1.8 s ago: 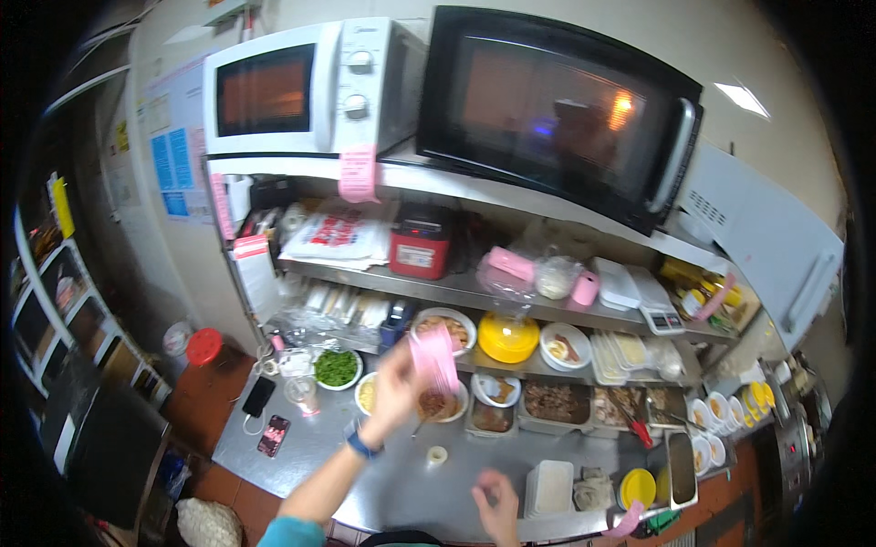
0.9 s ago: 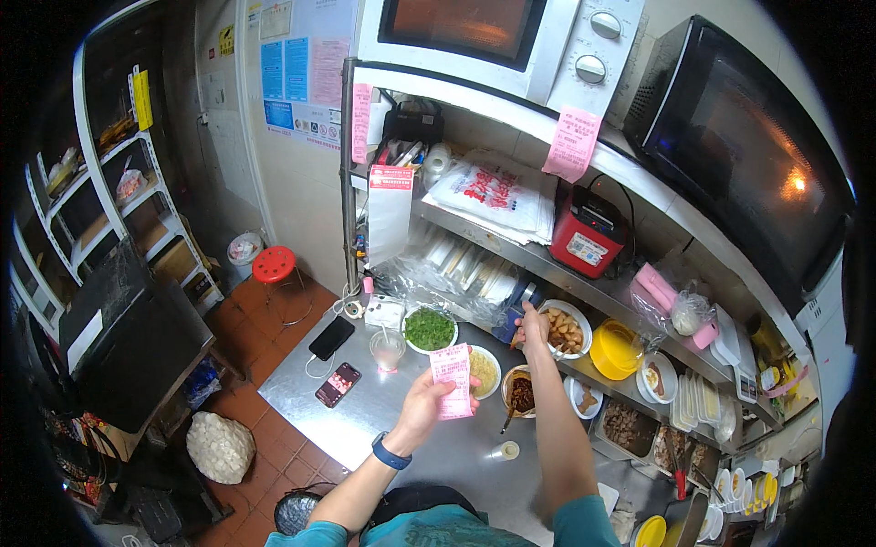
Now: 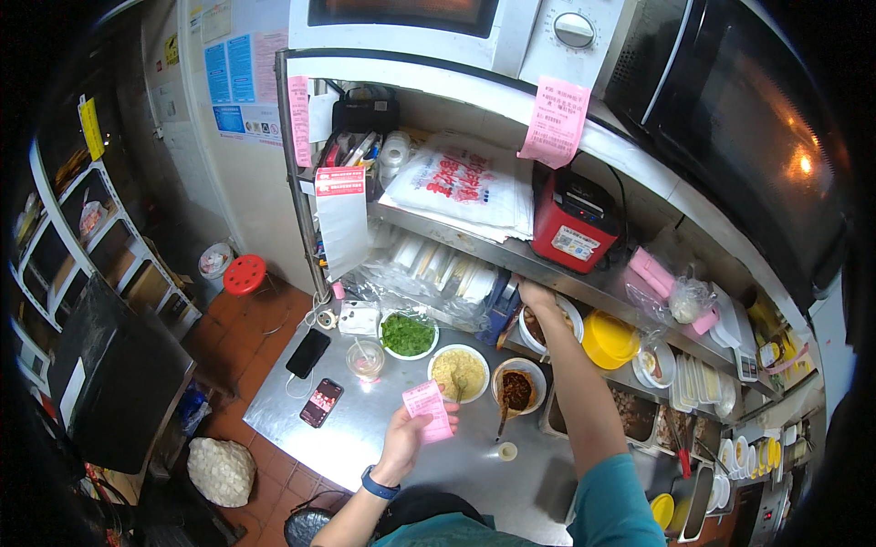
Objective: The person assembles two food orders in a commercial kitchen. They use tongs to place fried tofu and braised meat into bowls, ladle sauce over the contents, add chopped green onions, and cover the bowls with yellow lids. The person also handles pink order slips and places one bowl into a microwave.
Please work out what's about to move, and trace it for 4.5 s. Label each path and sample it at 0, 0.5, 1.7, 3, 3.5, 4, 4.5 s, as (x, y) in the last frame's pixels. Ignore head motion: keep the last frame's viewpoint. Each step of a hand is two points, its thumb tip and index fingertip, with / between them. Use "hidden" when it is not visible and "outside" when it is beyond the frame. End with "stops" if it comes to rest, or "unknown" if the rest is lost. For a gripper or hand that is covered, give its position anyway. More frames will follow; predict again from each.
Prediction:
pink order slip: (428, 413) (418, 414) (448, 406) (574, 432) (687, 280) (678, 266) (678, 266)
left hand: (432, 418)/(439, 389) (420, 423)/(427, 397) (447, 424)/(459, 379) (519, 468)/(528, 430) (603, 322)/(615, 314) (632, 296)/(636, 308) (508, 503)/(506, 516)
right hand: (516, 271)/(527, 263) (525, 297)/(521, 279) (507, 339)/(509, 336) (595, 379)/(576, 383) (664, 289)/(652, 287) (647, 371)/(648, 365) (710, 512)/(707, 513)

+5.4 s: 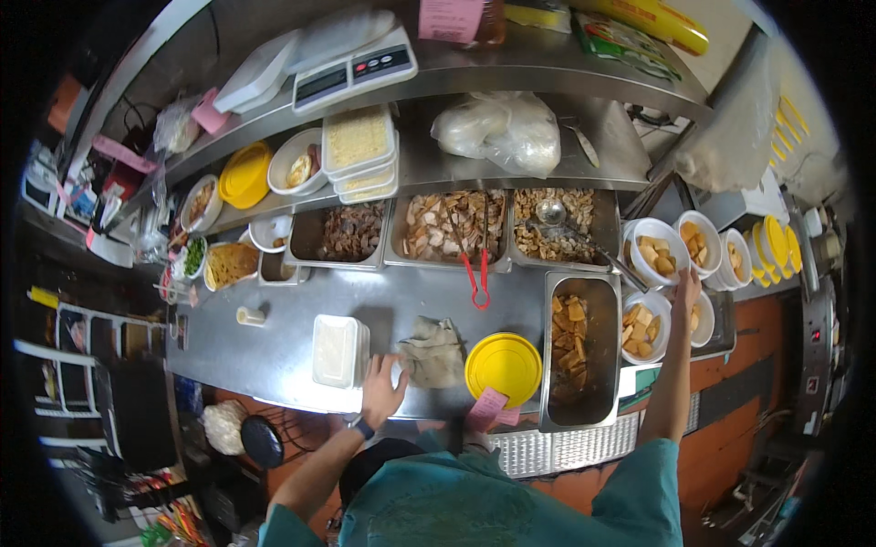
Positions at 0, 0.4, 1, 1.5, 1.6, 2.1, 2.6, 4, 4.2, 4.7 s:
white bowl of fried tofu: (656, 252) (647, 332) (411, 344) (400, 348) (402, 347) (394, 336) (384, 341) (290, 314) (293, 308) (307, 301)
beige wiping cloth: (433, 353) (436, 349) (400, 386) (414, 375) (417, 373) (430, 363) stops
red-handled metal tongs: (474, 260) (474, 260) (474, 260) (474, 260) (473, 254) (481, 220) (471, 232) (367, 246) (359, 258) (360, 264)
left hand: (406, 374)/(399, 359) (436, 348)/(439, 331) (392, 341)/(417, 337) (388, 337)/(402, 328) (386, 335)/(401, 327) (381, 327)/(394, 314) (375, 334)/(388, 321) (290, 318)/(300, 308) (288, 308)/(299, 298) (302, 298)/(313, 289)
right hand: (684, 267)/(680, 264) (680, 356)/(688, 336) (463, 352)/(468, 330) (483, 313)/(507, 295) (484, 282)/(511, 258) (470, 238)/(497, 238) (479, 253)/(500, 249) (406, 257)/(423, 253) (404, 276)/(418, 272) (418, 293)/(429, 294)

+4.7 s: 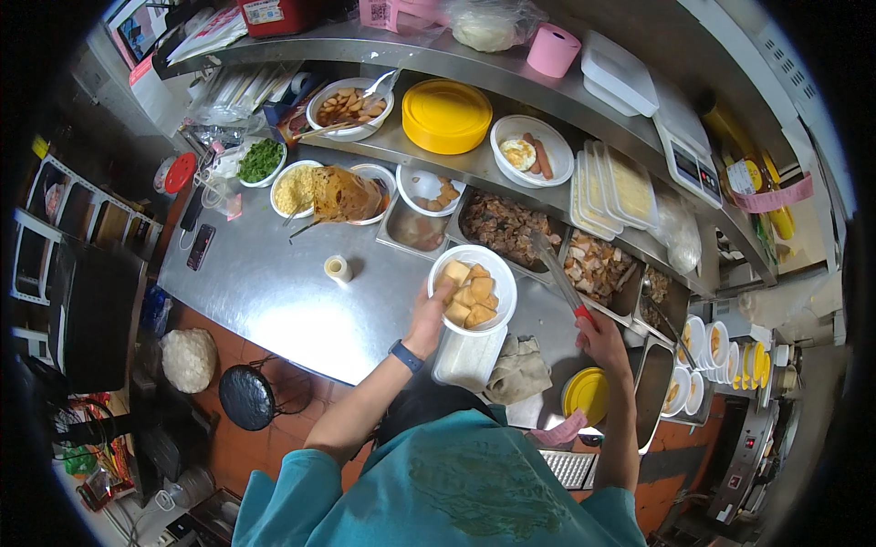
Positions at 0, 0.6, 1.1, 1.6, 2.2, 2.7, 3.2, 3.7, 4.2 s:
white bowl of fried tofu: (472, 290) (484, 296) (479, 296) (471, 300) (484, 319) (531, 364) (553, 365) (576, 353) (625, 339)
red-handled metal tongs: (563, 283) (543, 328) (551, 323) (563, 277) (623, 310) (674, 329) stops
small steel serving ladle: (669, 325) (669, 325) (669, 325) (669, 325) (669, 325) (663, 315) (661, 324) (667, 335) (682, 369)
left hand: (448, 280)/(450, 272) (455, 279)/(462, 277) (453, 280)/(457, 273) (442, 285)/(450, 280) (452, 316)/(458, 301) (511, 368)/(512, 349) (534, 368)/(530, 347) (561, 349)/(558, 335) (614, 322)/(612, 319)
right hand: (578, 321)/(576, 322) (570, 371)/(575, 368) (580, 366)/(575, 370) (563, 300)/(570, 299) (594, 324)/(594, 317) (671, 342)/(681, 335) (665, 347)/(667, 343) (672, 359)/(667, 358) (687, 431)/(683, 419)

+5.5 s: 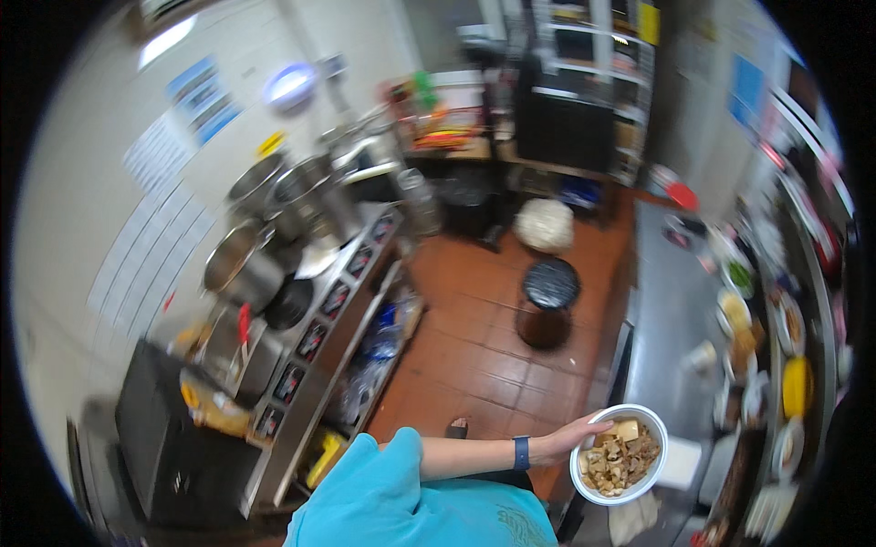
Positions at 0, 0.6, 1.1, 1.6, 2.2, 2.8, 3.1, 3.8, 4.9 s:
white bowl of fried tofu: (619, 454) (325, 350) (293, 410) (294, 407) (290, 404) (286, 394) (282, 400) (283, 394) (285, 388)
red-handled metal tongs: (242, 338) (242, 338) (235, 342) (239, 330) (236, 348) (235, 364) (228, 348) (216, 343) (231, 346)
left hand: (610, 423)/(619, 416) (297, 364)/(310, 355) (279, 429)/(287, 429) (284, 426)/(294, 426) (281, 423)/(290, 421) (276, 414)/(288, 414) (275, 421)/(285, 420) (276, 420)/(285, 417) (273, 413)/(283, 410)
right hand: outside (326, 288)/(327, 284) (252, 333)/(248, 328) (258, 315)/(255, 308) (256, 334)/(249, 331) (252, 350)/(250, 347) (245, 328)/(250, 327) (234, 322)/(236, 317) (250, 321)/(254, 319)

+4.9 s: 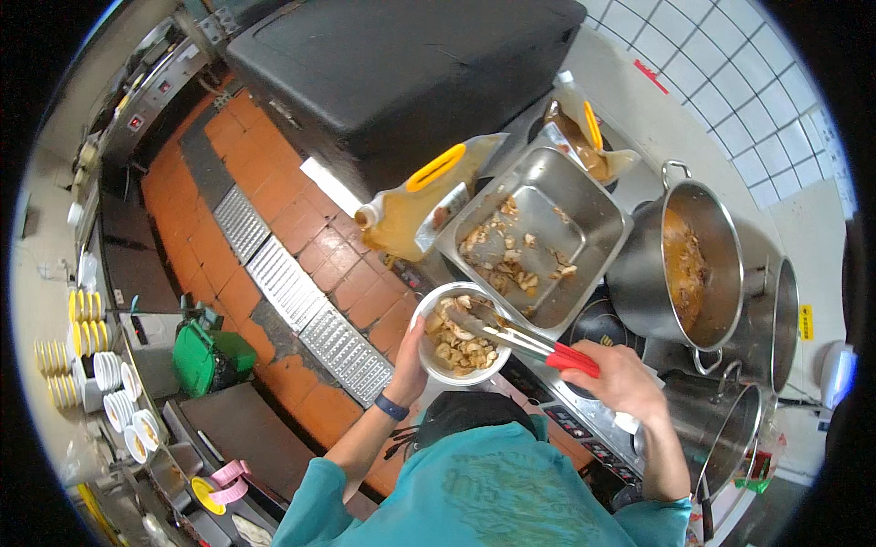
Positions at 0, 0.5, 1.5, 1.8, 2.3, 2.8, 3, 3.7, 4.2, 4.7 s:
white bowl of fried tofu: (461, 335) (468, 345) (584, 319) (595, 305) (603, 303) (610, 291) (610, 292) (602, 293) (609, 297) (608, 306)
red-handled metal tongs: (527, 341) (601, 371) (670, 291) (679, 294) (706, 319) (724, 338) (677, 345) (706, 326) (750, 333) (675, 345)
left hand: (419, 317)/(433, 309) (430, 321)/(447, 318) (552, 292)/(567, 285) (565, 276)/(574, 269) (577, 280)/(571, 270) (583, 263)/(582, 260) (578, 261)/(582, 261) (569, 263)/(575, 261) (578, 266)/(583, 265) (576, 270)/(582, 270)
right hand: (568, 375)/(577, 359) (629, 421)/(631, 399) (678, 319)/(681, 320) (688, 322)/(689, 326) (705, 353)/(705, 355) (721, 396)/(722, 385) (692, 390)/(699, 372) (713, 343)/(723, 356) (754, 375)/(753, 380) (688, 402)/(697, 385)

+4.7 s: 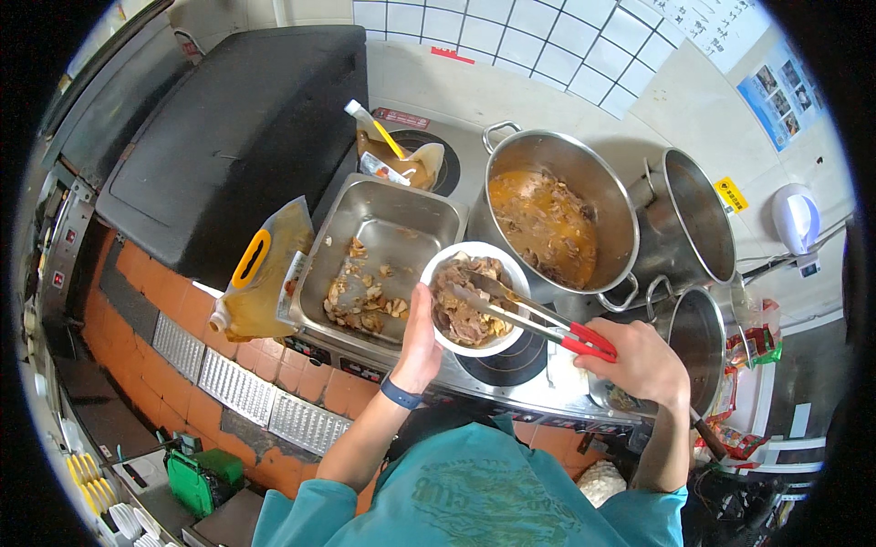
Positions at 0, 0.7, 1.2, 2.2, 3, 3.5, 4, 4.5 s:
white bowl of fried tofu: (474, 299) (450, 305) (434, 304) (432, 390) (578, 385) (603, 382) (605, 387) (599, 376)
red-handled metal tongs: (531, 316) (537, 327) (614, 269) (382, 307) stops
long-handled soup ladle: (704, 429) (704, 429) (704, 429) (704, 429) (726, 435) (739, 460) (711, 478) (712, 485)
left hand: (418, 284)/(436, 277) (394, 297)/(410, 287) (372, 298)/(398, 284) (367, 376)/(400, 358) (549, 373)/(558, 357) (577, 362)/(585, 351) (581, 356)/(593, 349) (571, 348)/(581, 339)
right hand: (587, 361)/(594, 338) (589, 368)/(593, 349) (637, 321)/(638, 314) (689, 394)/(707, 385) (708, 469)/(708, 464) (729, 526)/(734, 508) outside/(714, 544) outside/(719, 541)

